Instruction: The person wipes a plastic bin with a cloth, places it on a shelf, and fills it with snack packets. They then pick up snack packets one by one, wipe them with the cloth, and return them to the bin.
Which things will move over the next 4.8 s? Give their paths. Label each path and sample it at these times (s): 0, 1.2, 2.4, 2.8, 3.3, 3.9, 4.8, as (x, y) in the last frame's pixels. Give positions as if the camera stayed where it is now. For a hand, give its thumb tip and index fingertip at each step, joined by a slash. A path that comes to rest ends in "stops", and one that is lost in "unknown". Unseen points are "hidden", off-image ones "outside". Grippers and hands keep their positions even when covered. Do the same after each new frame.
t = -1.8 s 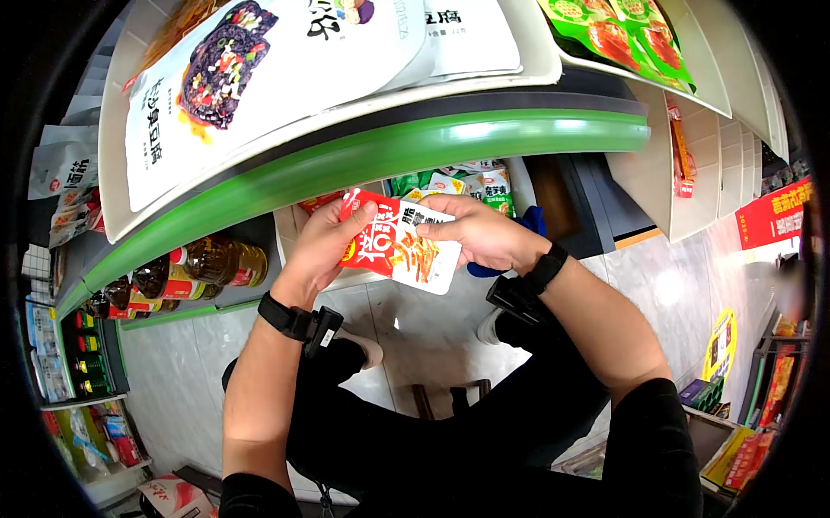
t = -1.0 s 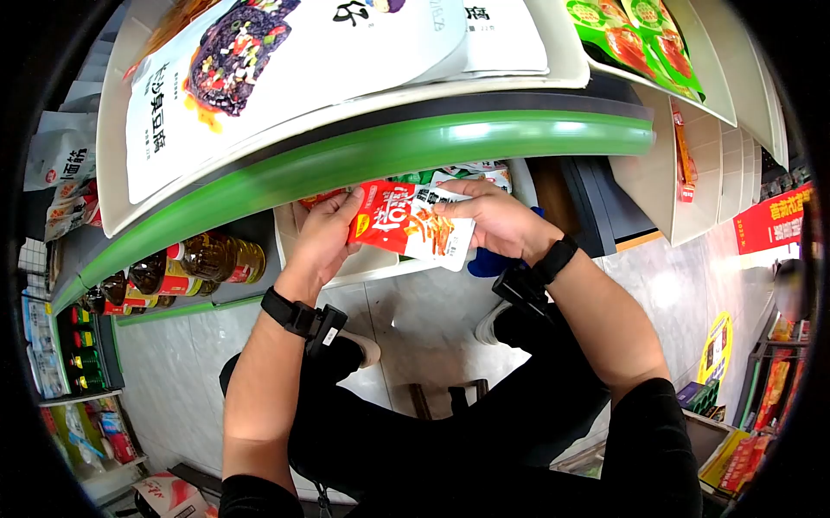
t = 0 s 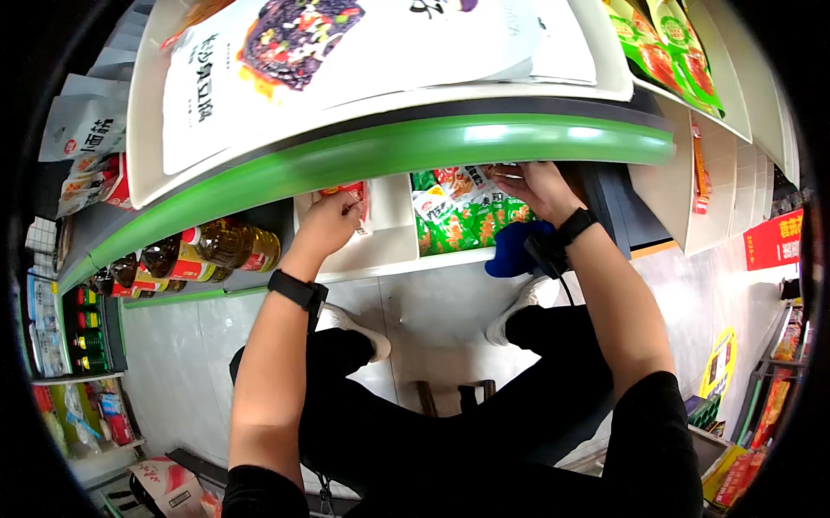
red and white snack packet: (344, 192) (346, 201) (440, 199) (432, 204) (439, 211) (426, 230) (468, 187)
left hand: (358, 208)/(352, 212) (324, 190)/(320, 181) (375, 186)/(378, 167) (389, 187)/(400, 181) (379, 172)/(397, 171) (370, 177)/(396, 192) (372, 196)/(380, 194)
right hand: (516, 149)/(505, 153) (489, 194)/(479, 188) (455, 189)/(466, 171) (454, 195)/(444, 179) (457, 203)/(443, 179) (442, 220)/(425, 204) (493, 185)/(488, 169)

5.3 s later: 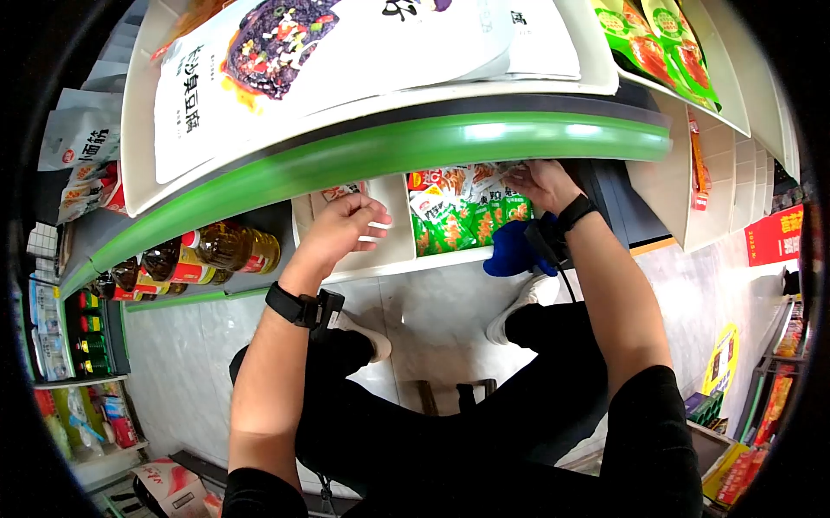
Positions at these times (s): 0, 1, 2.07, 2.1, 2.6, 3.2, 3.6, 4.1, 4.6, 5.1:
red and white snack packet: (342, 192) (343, 201) (342, 196) (349, 196) (430, 208) (431, 216) (441, 229) (429, 213) (517, 169) (456, 177)
left hand: (376, 208)/(383, 212) (330, 200)/(329, 188) (304, 179)/(307, 170) (305, 177)/(309, 168) (392, 185)/(406, 182) (406, 200)/(416, 195) (415, 211)/(437, 207) (392, 198)/(402, 202) (403, 213)/(410, 219) (357, 216)/(353, 212)
right hand: (519, 148)/(510, 152) (484, 186)/(479, 182) (468, 187)/(467, 183) (464, 186)/(465, 179) (459, 185)/(452, 175) (483, 163)/(482, 177) (480, 159)/(448, 185) (458, 194)/(447, 195) (532, 148)/(524, 143) (509, 158)/(497, 166)

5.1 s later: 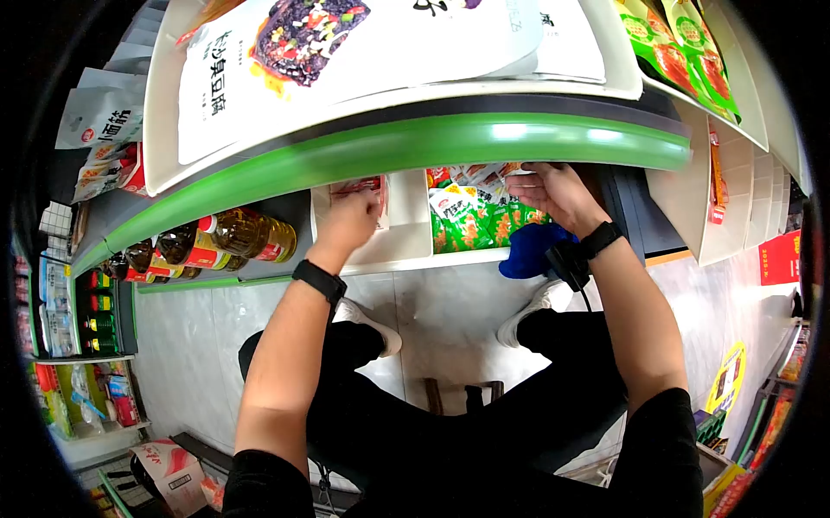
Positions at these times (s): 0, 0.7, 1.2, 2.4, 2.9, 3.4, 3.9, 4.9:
red and white snack packet: (359, 188) (365, 194) (366, 196) (365, 195) (359, 196) (424, 205) (444, 202) (449, 197)
left hand: (376, 209)/(372, 206) (349, 205)/(348, 196) (349, 204)/(347, 190) (351, 209)/(355, 193) (327, 172)/(323, 166) (376, 171)/(383, 163) (417, 194)/(425, 184) (433, 204)/(436, 187)
right hand: (531, 160)/(518, 167) (516, 174)/(506, 175) (514, 176)/(507, 177) (514, 179)/(506, 180) (512, 182)/(505, 178) (471, 187)/(467, 179) (476, 199)/(481, 195) (467, 201)/(460, 193)

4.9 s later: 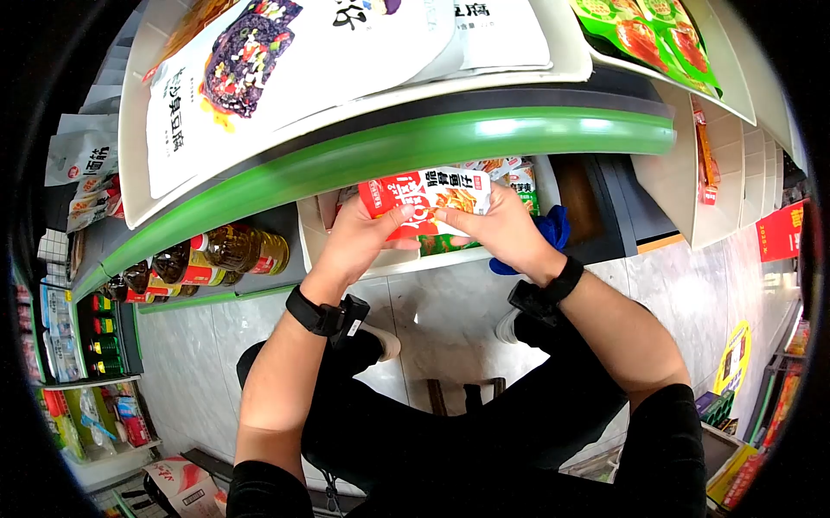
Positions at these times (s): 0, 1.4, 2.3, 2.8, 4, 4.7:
red and white snack packet: (425, 201) (462, 173) hidden hidden hidden hidden
left hand: (411, 208)/(414, 191) (368, 222)/(361, 221) (349, 197)/(335, 183) (354, 204)/(338, 183) (337, 176)/(329, 168) (363, 208)/(366, 189)
right hand: (445, 202)/(437, 195) (506, 163)/(492, 169) (494, 176)/(483, 179) (492, 177)/(482, 181) (490, 173)/(481, 180) (484, 175)/(476, 183)

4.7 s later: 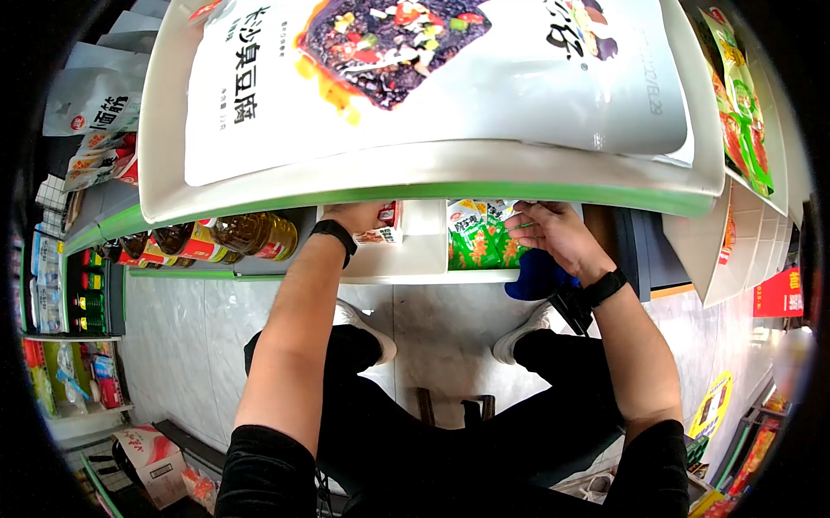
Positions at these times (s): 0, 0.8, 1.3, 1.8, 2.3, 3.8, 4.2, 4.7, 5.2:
red and white snack packet: (385, 216) (390, 218) (394, 217) (398, 215) hidden hidden (402, 213) (363, 212) (473, 273)
left hand: (387, 209)/(392, 190) (396, 217)/(393, 208) (399, 202)/(386, 199) (398, 203)/(391, 197) (400, 221)/(400, 219) (400, 224)/(401, 224) (390, 205)/(395, 181) (331, 189)/(344, 184) (433, 259)/(432, 236)
right hand: (526, 202)/(515, 207) (526, 210)/(515, 210) (522, 211)/(514, 212) (522, 210)/(514, 211) (518, 217)/(511, 217) (514, 223)/(507, 224) (515, 218)/(507, 224) (507, 220)/(499, 223) (483, 257)/(479, 234)

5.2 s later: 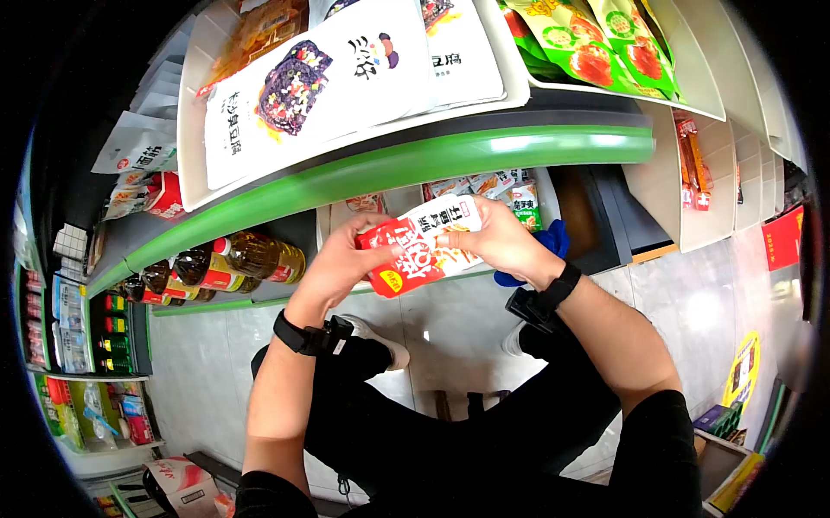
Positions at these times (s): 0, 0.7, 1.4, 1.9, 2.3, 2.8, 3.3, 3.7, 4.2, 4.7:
red and white snack packet: (419, 245) (420, 254) (486, 185) (473, 187) stops
red and white snack packet: (366, 203) (366, 203) (366, 203) (366, 203) (367, 208) (368, 214) (372, 212) (370, 213) (368, 219) (378, 218)
left hand: (398, 246)/(398, 229) (420, 264)/(413, 254) (400, 239)/(393, 251) (354, 212)/(349, 204) (366, 190)/(358, 177) (361, 206)/(359, 188) (365, 199)/(359, 181) (362, 202)/(358, 187) (362, 197)/(358, 184) (333, 204)/(339, 194)
right hand: (439, 238)/(436, 221) (448, 249)/(456, 249) (517, 158)/(504, 166) (486, 184)/(477, 188) (491, 203)/(483, 204) (491, 208)/(486, 212) (490, 213)/(485, 216) (488, 215)/(484, 219) (489, 215)/(484, 221) (425, 209)/(438, 196)

